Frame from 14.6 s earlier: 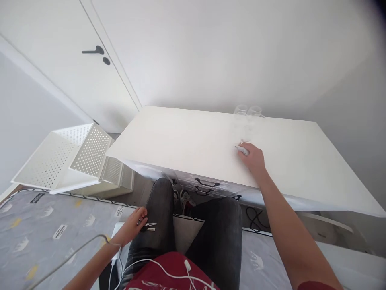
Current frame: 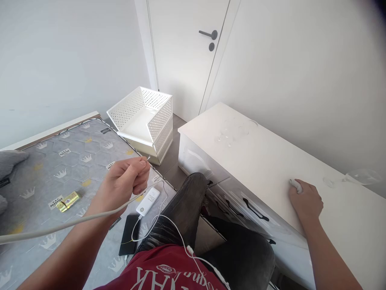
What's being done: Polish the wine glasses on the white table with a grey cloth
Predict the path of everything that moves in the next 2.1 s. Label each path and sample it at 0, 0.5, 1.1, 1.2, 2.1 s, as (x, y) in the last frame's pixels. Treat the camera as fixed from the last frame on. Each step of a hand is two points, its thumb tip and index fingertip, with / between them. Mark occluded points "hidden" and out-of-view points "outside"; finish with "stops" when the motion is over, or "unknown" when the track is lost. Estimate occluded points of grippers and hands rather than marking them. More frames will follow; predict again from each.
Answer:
bunch of keys: (144, 173) (146, 192) (145, 187) (145, 186) (146, 183)
left hand: (147, 160)/(133, 179) (153, 166)/(137, 190) (153, 166)/(154, 169) (151, 167)/(153, 172) (158, 163)/(155, 170)

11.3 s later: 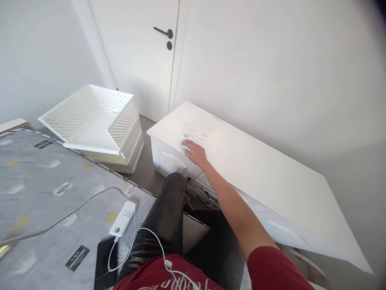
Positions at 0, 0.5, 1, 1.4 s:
bunch of keys: hidden (57, 230) (64, 217) (65, 213)

